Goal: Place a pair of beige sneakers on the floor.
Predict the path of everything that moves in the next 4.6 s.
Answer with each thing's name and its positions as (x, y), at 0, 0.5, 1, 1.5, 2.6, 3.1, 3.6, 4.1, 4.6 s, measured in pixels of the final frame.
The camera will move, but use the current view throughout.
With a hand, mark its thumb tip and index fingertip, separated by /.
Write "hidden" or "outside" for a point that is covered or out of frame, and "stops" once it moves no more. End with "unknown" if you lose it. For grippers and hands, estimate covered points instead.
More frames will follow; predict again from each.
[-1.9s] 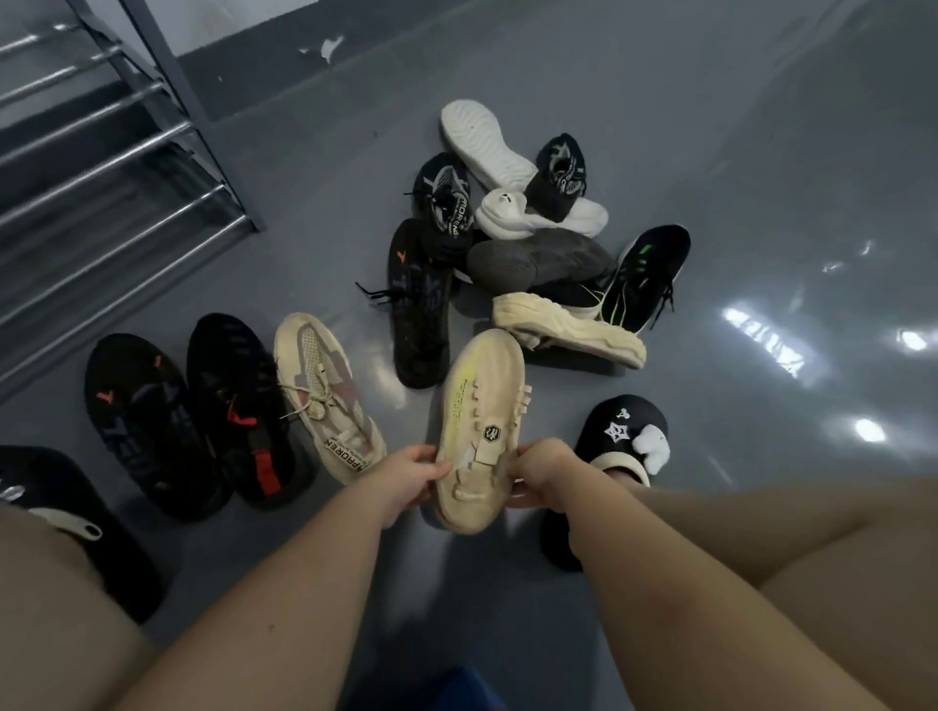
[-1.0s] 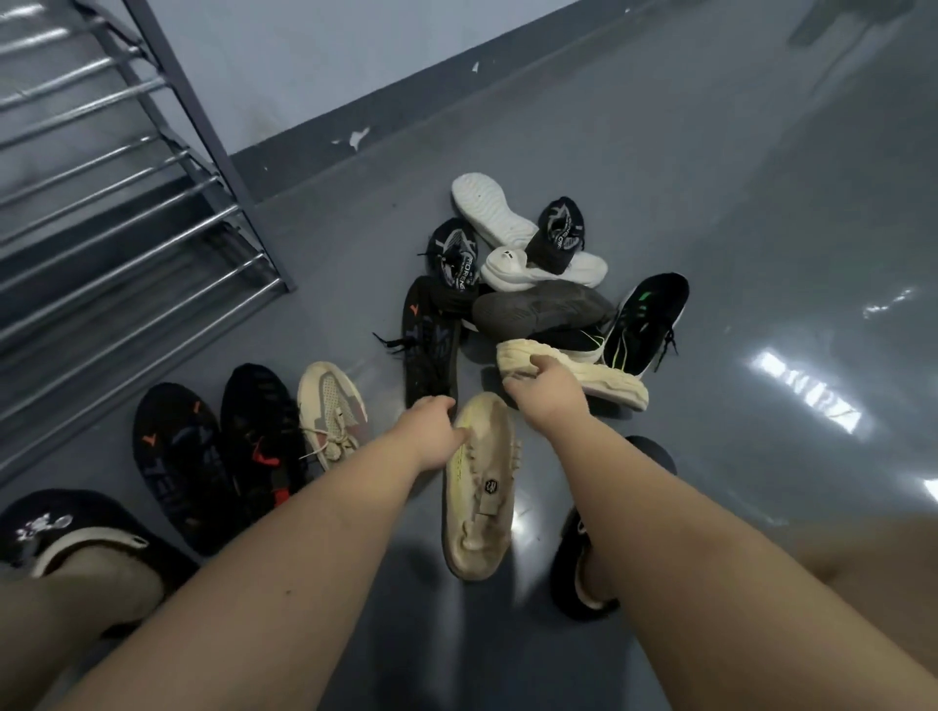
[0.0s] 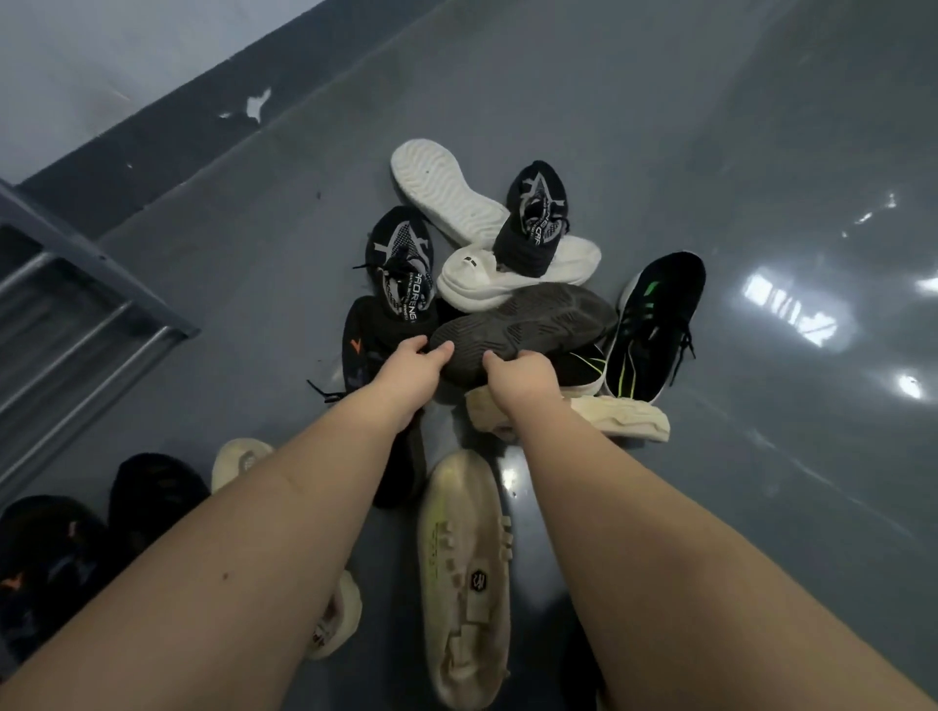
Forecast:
black sneaker with red heel tab: (523, 331) (518, 330) (364, 360) (80, 542) (205, 460) (223, 429) (258, 345) (284, 349) (280, 349)
left hand: (454, 340)/(428, 335) (466, 354)/(439, 342) (300, 399)/(253, 315) unknown
right hand: (482, 348)/(496, 363) (488, 340)/(503, 367) (346, 291)/(344, 389) outside (242, 537)/(231, 518) (251, 449)/(255, 442) (290, 370)/(290, 371) (307, 382)/(311, 376) (343, 381)/(359, 349)

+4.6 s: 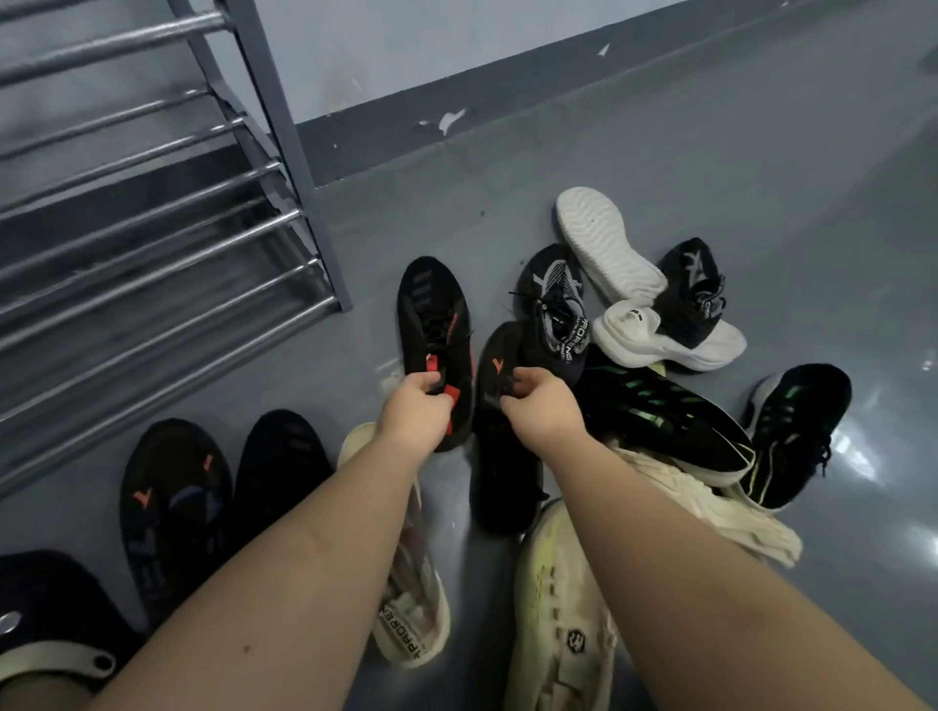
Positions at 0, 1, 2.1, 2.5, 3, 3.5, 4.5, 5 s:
beige sneaker with lettered tongue: (706, 506) (669, 492) (531, 518) (390, 614) (338, 629) (486, 534) (493, 501) (491, 509)
beige sneaker with lettered tongue: (407, 564) (407, 564) (407, 564) (407, 564) (407, 564) (407, 564) (397, 528) (395, 540)
left hand: (445, 396)/(437, 373) (647, 501)/(628, 445) (503, 610)/(478, 567) outside outside (379, 647)/(372, 613) (430, 586)/(396, 589) (410, 599)/(404, 587)
right hand: (503, 400)/(515, 371) (759, 493)/(760, 488) (557, 551)/(582, 553) outside/(394, 679) outside/(353, 687) (515, 629)/(503, 575) (525, 582)/(515, 538) (525, 584)/(513, 538)

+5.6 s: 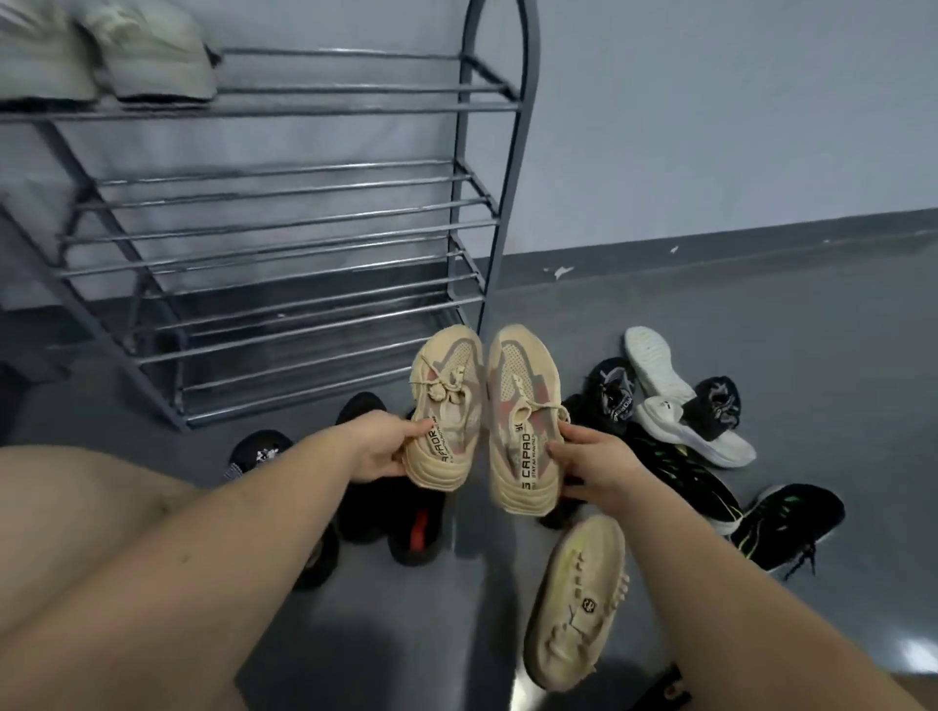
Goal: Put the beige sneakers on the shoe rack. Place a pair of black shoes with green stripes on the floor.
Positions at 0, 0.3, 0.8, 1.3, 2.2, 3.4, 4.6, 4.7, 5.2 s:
beige sneaker with lettered tongue: (525, 419) (464, 330) (447, 184) (458, 83) (420, 32) (412, 68) (412, 68) (412, 68) hidden
beige sneaker with lettered tongue: (444, 408) (345, 329) (278, 180) (266, 8) outside (330, 32) (348, 70) (348, 70) hidden
left hand: (433, 426)/(445, 436) (350, 345)/(359, 358) (289, 209)/(300, 229) (277, 48)/(287, 74) (300, 2)/(312, 11) (325, 3)/(297, 28) (560, 448)/(540, 410) (559, 454)/(538, 420) (590, 462)/(571, 438)
right hand: (546, 448)/(542, 424) (487, 353)/(485, 335) (478, 196)/(466, 187) (502, 89)/(484, 89) (450, 23)/(445, 29) outside (597, 461)/(616, 415) (599, 475)/(618, 433) (645, 500)/(661, 477)

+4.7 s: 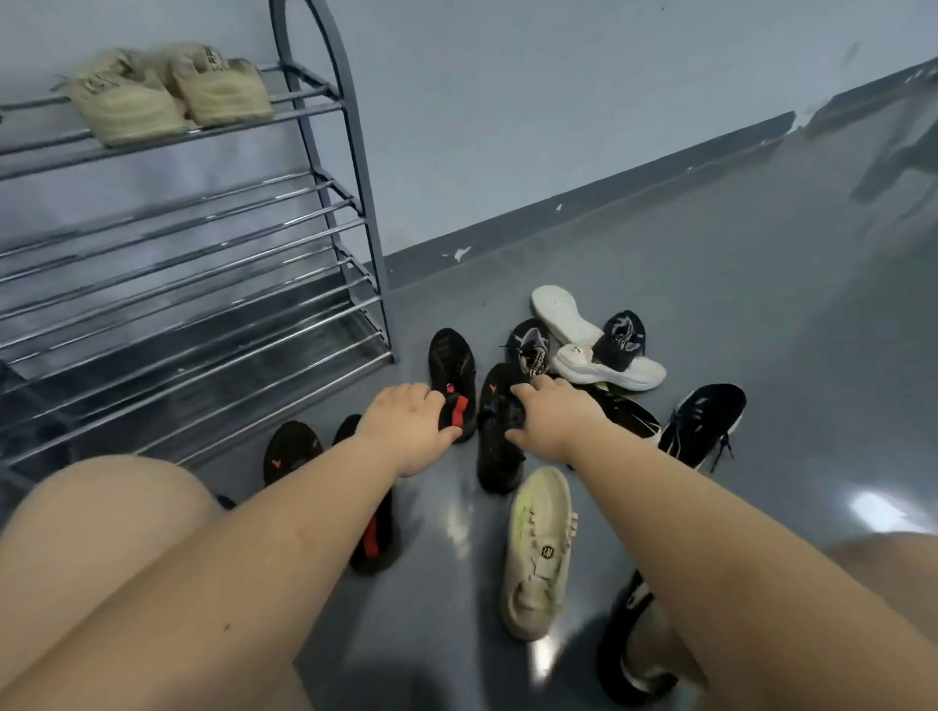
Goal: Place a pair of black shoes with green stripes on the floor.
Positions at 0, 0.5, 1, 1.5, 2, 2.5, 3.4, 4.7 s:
black shoe with green stripes: (617, 412) (617, 412) (617, 412) (592, 410) (578, 412) (542, 462) (424, 532) (439, 525)
left hand: (462, 422)/(441, 397) (506, 421)/(487, 405) (549, 439)/(531, 426) (544, 438)/(532, 427) (580, 427)/(582, 446) (543, 473)/(549, 485) (412, 560)/(424, 562) (455, 519)/(438, 509)
right hand: (504, 429)/(516, 386) (564, 440)/(577, 415) (603, 432)/(621, 407) (611, 435)/(636, 399) (576, 430)/(619, 428) (564, 478)/(580, 487) (452, 563)/(443, 561) (487, 519)/(501, 507)

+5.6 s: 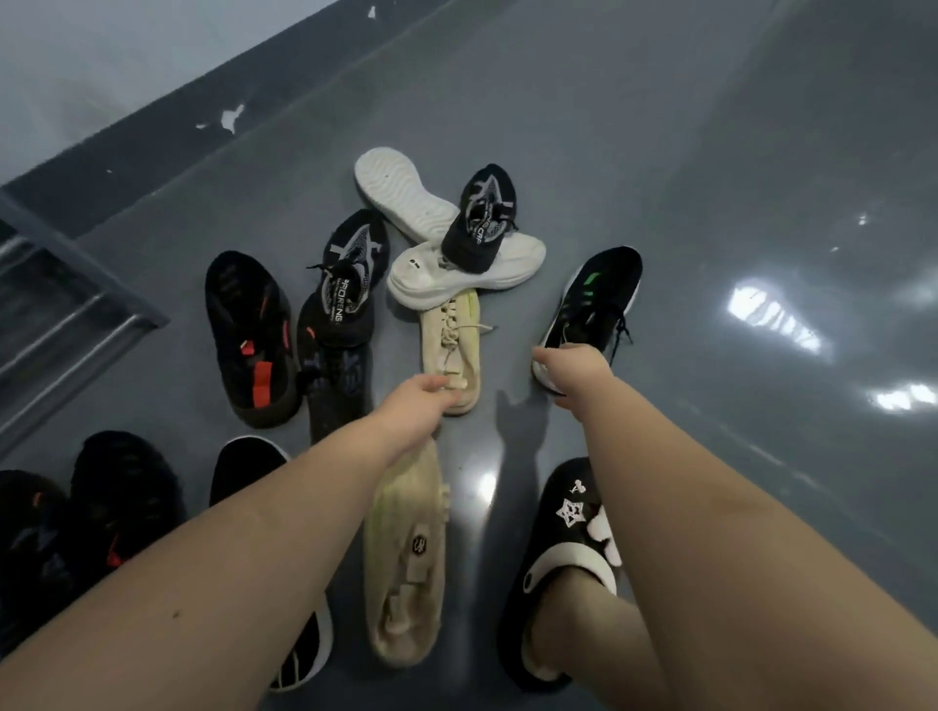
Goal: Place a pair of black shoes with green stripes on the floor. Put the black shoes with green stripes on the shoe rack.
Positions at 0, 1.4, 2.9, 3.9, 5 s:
black shoe with green stripes: (268, 542) (268, 542) (209, 582) (192, 590) outside
black shoe with green stripes: (591, 314) (449, 350) (287, 539) (262, 545) outside
left hand: (462, 392)/(449, 379) (412, 385)/(390, 380) outside/(176, 688) outside/(153, 686) outside
right hand: (537, 348)/(555, 351) (454, 437)/(453, 402) (292, 610)/(310, 608) (248, 639)/(254, 637) outside

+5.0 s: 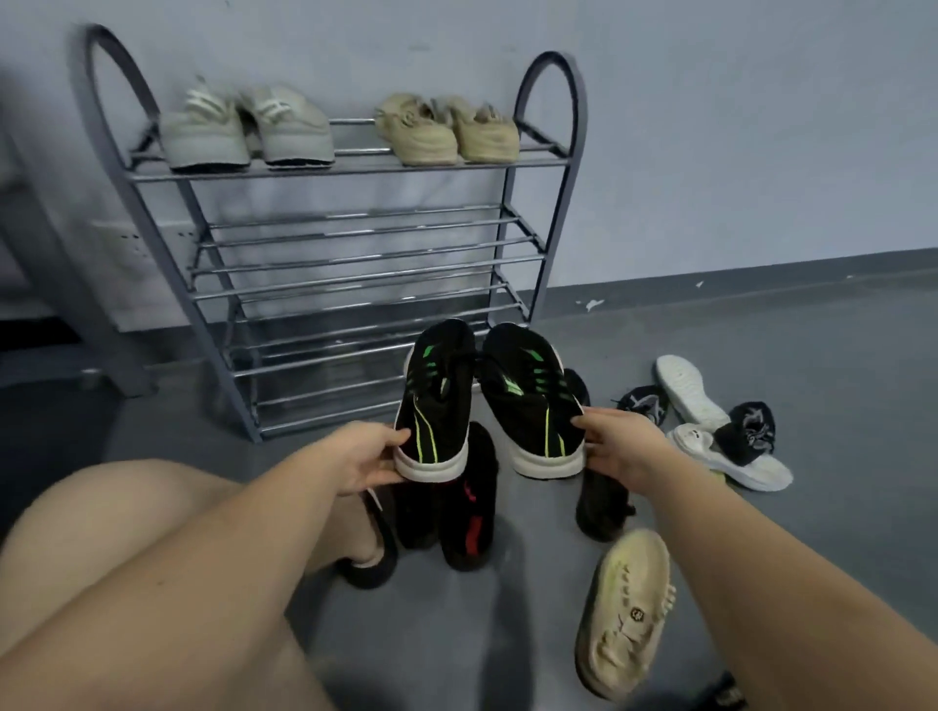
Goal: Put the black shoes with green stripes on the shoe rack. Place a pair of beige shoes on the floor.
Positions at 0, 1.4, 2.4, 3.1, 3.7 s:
black shoe with green stripes: (435, 400) (259, 250) (255, 250) (250, 241) (250, 241)
black shoe with green stripes: (531, 399) (324, 237) stops
left hand: (411, 437)/(420, 439) (242, 268)/(251, 276) (223, 256)/(235, 268) (282, 263)/(231, 240) (540, 411)/(539, 358)
right hand: (570, 423)/(562, 413) (358, 248)/(345, 250) (350, 250)/(340, 250) (354, 268)/(367, 237) (587, 428)/(598, 372)

